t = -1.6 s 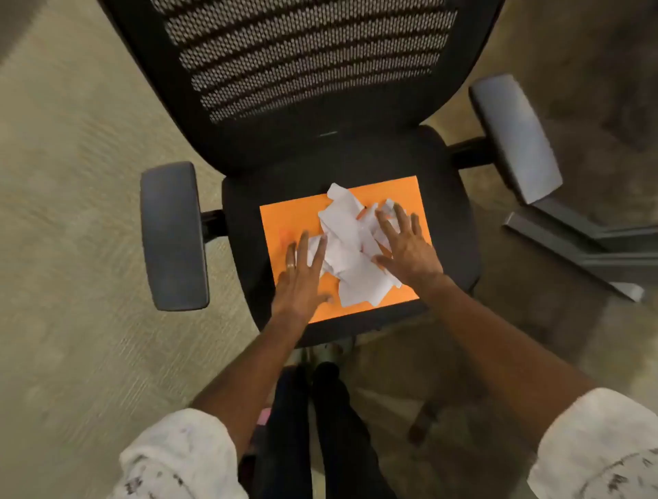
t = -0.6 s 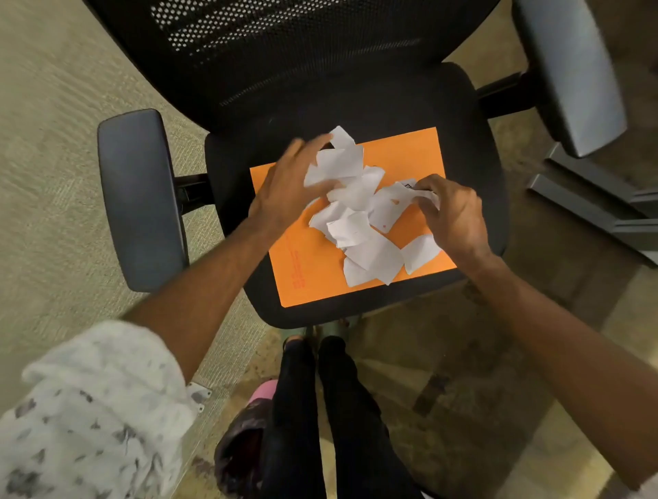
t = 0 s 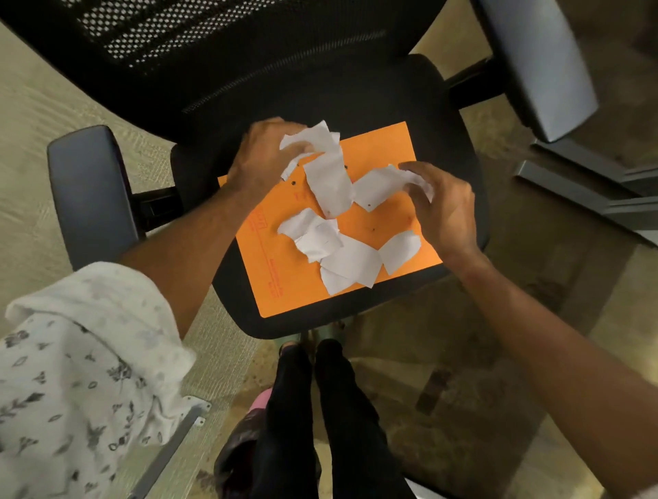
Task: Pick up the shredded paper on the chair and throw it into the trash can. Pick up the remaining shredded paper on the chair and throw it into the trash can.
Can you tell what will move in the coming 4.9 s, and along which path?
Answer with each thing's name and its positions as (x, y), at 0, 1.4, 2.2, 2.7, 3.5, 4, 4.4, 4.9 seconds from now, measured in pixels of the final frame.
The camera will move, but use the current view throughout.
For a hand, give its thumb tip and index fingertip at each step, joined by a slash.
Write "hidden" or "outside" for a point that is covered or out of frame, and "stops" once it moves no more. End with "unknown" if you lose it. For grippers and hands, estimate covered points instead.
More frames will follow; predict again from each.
bunch of white paper scraps: (308, 142) (306, 210) (434, 443) (290, 498) (283, 446) (283, 446) (283, 446) hidden
bunch of white paper scraps: (406, 181) (492, 225) outside outside hidden hidden hidden hidden
left hand: (307, 143)/(306, 127) (316, 204)/(313, 186) outside outside outside outside outside outside
right hand: (410, 184)/(408, 161) (529, 237)/(531, 224) outside outside outside outside outside outside

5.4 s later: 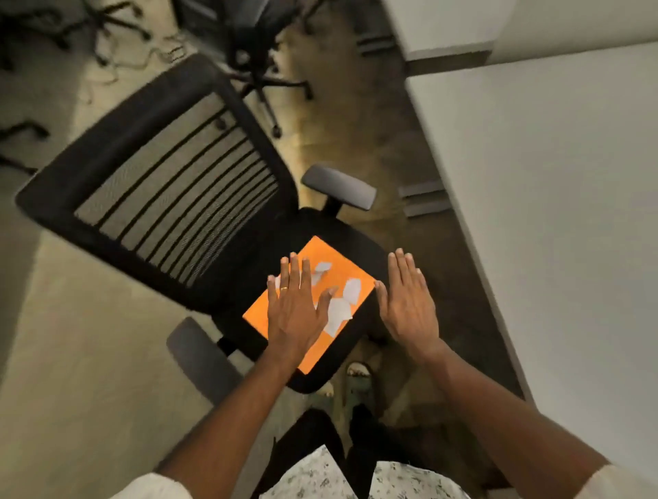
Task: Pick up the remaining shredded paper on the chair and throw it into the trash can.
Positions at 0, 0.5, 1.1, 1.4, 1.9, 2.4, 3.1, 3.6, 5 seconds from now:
bunch of white paper scraps: (304, 311) (304, 311) (305, 319) (281, 326) (291, 314) (301, 315) (294, 326) (294, 332) (409, 349)
bunch of white paper scraps: (338, 314) (338, 314) (322, 322) (318, 315) (352, 281) (352, 286) (327, 306) (342, 304) (465, 417)
left hand: (331, 285)/(303, 259) (302, 325)/(279, 303) (306, 321)/(298, 310) (281, 326)/(278, 319) (296, 304)/(291, 313) (308, 309)/(295, 313) (309, 321)/(289, 319) (298, 327)/(297, 325) (420, 331)/(417, 340)
right hand: (380, 282)/(396, 257) (332, 322)/(331, 290) (330, 321)/(320, 310) (327, 314)/(312, 304) (356, 276)/(352, 270) (343, 291)/(356, 277) (319, 310)/(322, 304) (335, 305)/(337, 305) (462, 414)/(476, 405)

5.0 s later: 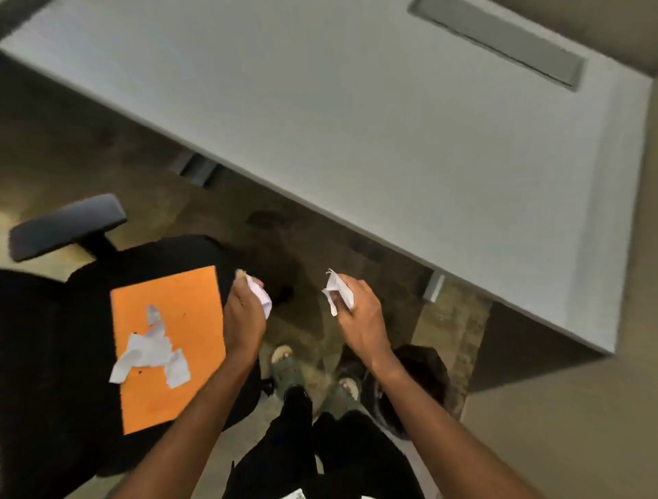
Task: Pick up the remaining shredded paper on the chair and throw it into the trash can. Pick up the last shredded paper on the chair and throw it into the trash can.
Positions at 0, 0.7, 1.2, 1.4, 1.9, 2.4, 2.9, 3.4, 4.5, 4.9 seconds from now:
bunch of white paper scraps: (259, 295) (424, 401) (406, 382) (409, 396) (406, 388) (406, 388) hidden hidden hidden hidden
bunch of white paper scraps: (337, 291) (459, 431) (426, 412) (423, 396) (410, 396) (410, 396) hidden hidden hidden hidden
bunch of white paper scraps: (154, 348) (154, 348) (154, 348) (154, 348) (154, 348) (154, 348) (154, 348) (154, 348) (157, 350) (177, 349)
left hand: (242, 276)/(257, 282) (439, 390)/(426, 382) (425, 390)/(406, 381) (418, 387)/(403, 375) (472, 404)/(464, 365) (570, 348)/(545, 288) (373, 242)/(332, 194) (139, 292)/(95, 288) (181, 365)/(164, 365) (163, 369)/(157, 372)
right hand: (331, 294)/(334, 277) (450, 431)/(450, 425) (416, 408)/(418, 410) (413, 403)/(419, 411) (476, 425)/(484, 421) (577, 376)/(596, 365) (412, 248)/(431, 217) (197, 250)/(199, 217) (160, 357)/(142, 339) (174, 340)/(168, 341)

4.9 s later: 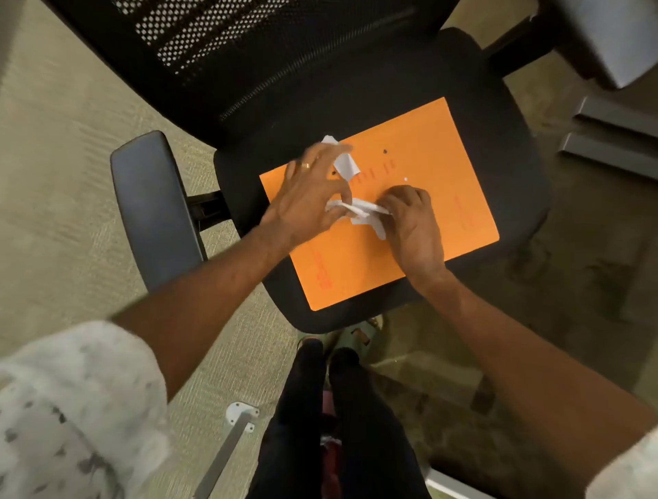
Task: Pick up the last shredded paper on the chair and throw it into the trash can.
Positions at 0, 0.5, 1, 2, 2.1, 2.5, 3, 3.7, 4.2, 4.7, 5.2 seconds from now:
bunch of white paper scraps: (340, 163) (352, 184) (420, 223) (359, 226) (364, 213) (365, 206) (373, 211) (456, 193) outside outside outside
bunch of white paper scraps: (368, 214) (469, 161) (481, 188) (481, 244) (484, 252) (467, 244) (442, 203) (654, 357) outside outside outside
left hand: (348, 214)/(344, 207) (342, 184)/(346, 180) (420, 218)/(421, 203) (355, 220)/(350, 205) (359, 207)/(360, 204) (358, 201)/(360, 198) (357, 212)/(357, 203) (460, 190)/(443, 185) outside outside outside/(334, 492)
right hand: (385, 214)/(382, 205) (476, 163)/(478, 162) (486, 190)/(489, 190) (491, 245)/(487, 246) (493, 253)/(490, 254) (476, 245)/(474, 246) (451, 205)/(448, 206) outside outside outside outside

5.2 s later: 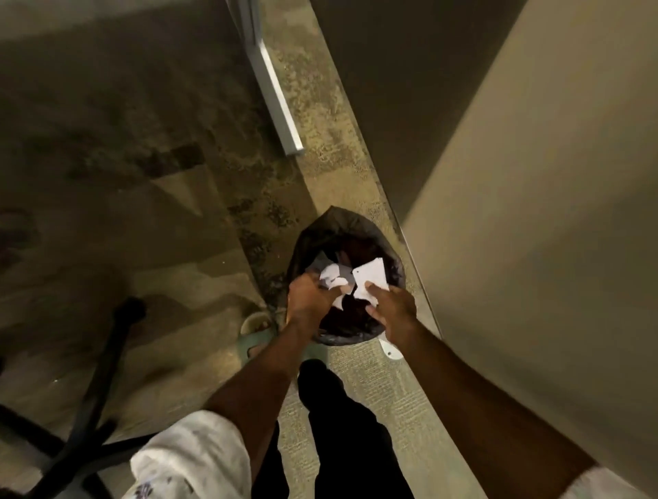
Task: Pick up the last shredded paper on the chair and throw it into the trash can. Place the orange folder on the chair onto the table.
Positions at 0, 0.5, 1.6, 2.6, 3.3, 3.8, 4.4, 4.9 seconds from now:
bunch of white paper scraps: (370, 281) (348, 284) hidden hidden hidden hidden hidden hidden
left hand: (346, 289)/(326, 289) (324, 294)/(325, 264) unknown
right hand: (365, 286)/(369, 290) (384, 297)/(391, 290) unknown

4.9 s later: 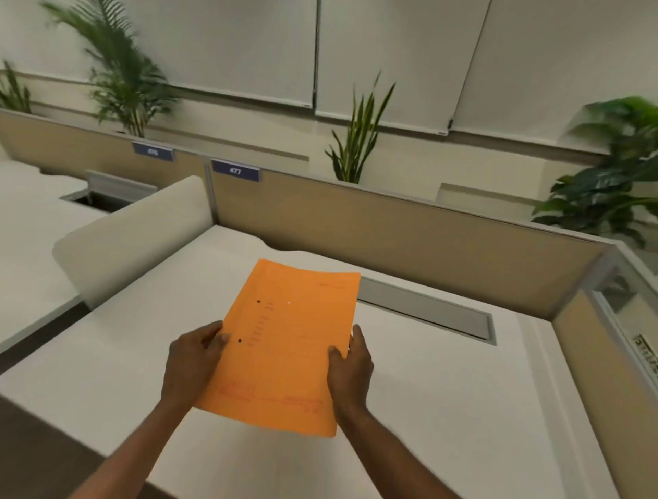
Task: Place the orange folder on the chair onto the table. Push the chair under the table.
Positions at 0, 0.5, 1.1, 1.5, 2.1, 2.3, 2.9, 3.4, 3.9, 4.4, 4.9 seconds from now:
orange folder: (288, 345) (319, 279) (312, 279) (312, 284) (305, 284) (305, 284) (305, 284) (305, 284) (305, 284) hidden hidden
left hand: (224, 338)/(221, 327) (278, 268)/(268, 260) (288, 273)/(285, 269) (293, 278)/(290, 275) (311, 270)/(301, 261) (309, 278)/(295, 268) (241, 330)/(219, 308) outside unknown
right hand: (335, 349)/(357, 328) (353, 286)/(356, 275) (329, 293)/(339, 279) (318, 291)/(331, 282) (327, 279)/(340, 270) (335, 281)/(349, 274) (285, 348)/(301, 323) outside/(137, 473) outside unknown

